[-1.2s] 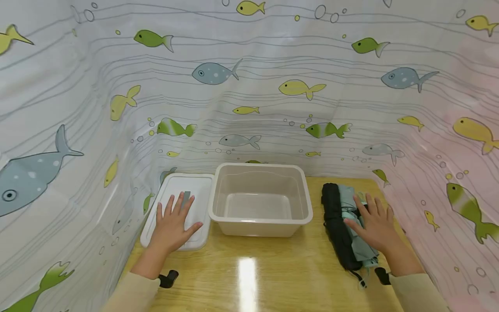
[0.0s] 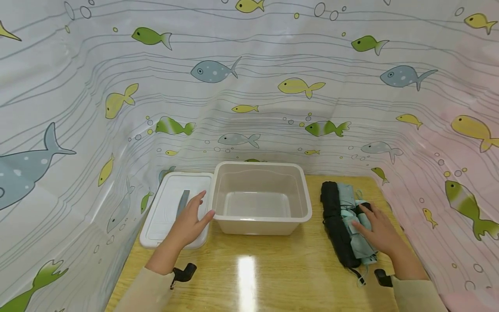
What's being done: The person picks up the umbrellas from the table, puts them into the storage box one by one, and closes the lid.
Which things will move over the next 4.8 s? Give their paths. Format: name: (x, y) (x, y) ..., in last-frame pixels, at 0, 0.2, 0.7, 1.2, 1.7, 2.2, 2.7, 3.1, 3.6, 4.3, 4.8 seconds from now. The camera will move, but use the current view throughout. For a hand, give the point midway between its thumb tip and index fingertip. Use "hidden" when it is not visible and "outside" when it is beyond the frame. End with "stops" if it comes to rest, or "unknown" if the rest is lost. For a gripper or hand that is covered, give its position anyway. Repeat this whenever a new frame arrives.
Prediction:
right hand: (354, 215) (354, 217) (358, 217) (359, 222) (358, 227) (357, 228) (357, 227) (356, 228) (358, 234) stops

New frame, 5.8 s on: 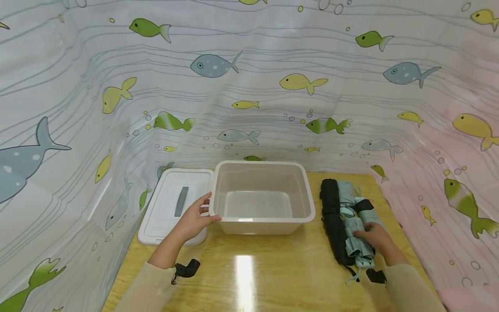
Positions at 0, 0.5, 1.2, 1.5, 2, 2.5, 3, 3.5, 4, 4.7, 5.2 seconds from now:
light blue folded umbrella: (358, 238) (361, 237) (368, 228) (370, 222) (370, 210) (366, 196) (350, 180) (327, 171) (302, 166) (266, 177) (251, 190)
right hand: (356, 230) (362, 228) (370, 216) (373, 211) (374, 199) (372, 185) (354, 166) (330, 157) (302, 154) (262, 168) (247, 178)

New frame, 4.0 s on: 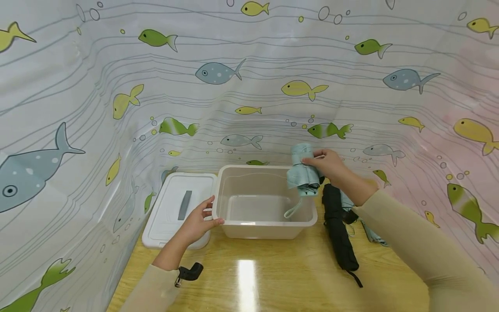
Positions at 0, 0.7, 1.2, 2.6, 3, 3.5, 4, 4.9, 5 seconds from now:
light blue folded umbrella: (303, 170) (268, 180) (253, 193) (236, 206) stops
right hand: (304, 158) (264, 171) (249, 182) (231, 200) (232, 208) (232, 207) (231, 208) (235, 196) (236, 192)

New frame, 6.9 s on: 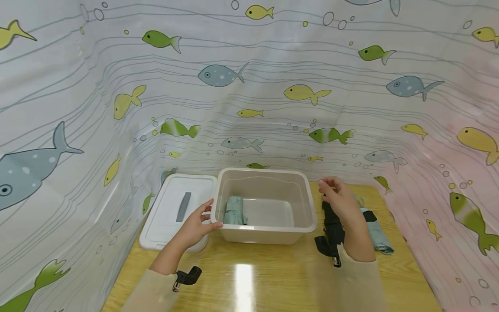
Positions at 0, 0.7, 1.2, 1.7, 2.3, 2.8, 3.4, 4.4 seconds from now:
black folded umbrella: (335, 236) (335, 236) (335, 236) (335, 236) (335, 236) (335, 236) (341, 251) (337, 251)
right hand: (316, 181) (352, 197) (356, 214) (351, 227) (346, 240) (343, 242) (339, 240) (334, 238)

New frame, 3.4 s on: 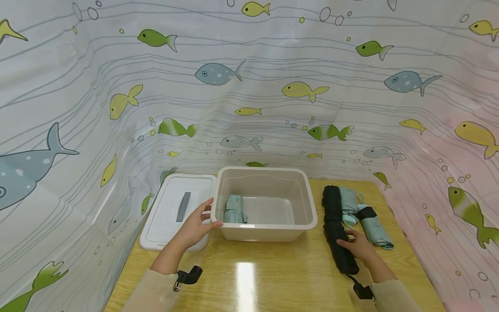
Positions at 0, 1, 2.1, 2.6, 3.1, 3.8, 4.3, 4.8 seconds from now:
black folded umbrella: (341, 248) (337, 248) (338, 231) (341, 218) (339, 198) (325, 172) (301, 166) (272, 179)
right hand: (338, 237) (334, 235) (342, 220) (345, 207) (344, 185) (328, 157) (304, 151) (272, 167)

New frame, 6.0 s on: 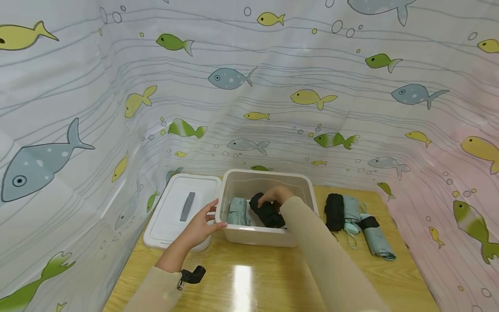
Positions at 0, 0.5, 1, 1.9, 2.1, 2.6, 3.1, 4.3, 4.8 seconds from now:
black folded umbrella: (266, 211) (259, 212) (257, 212) stops

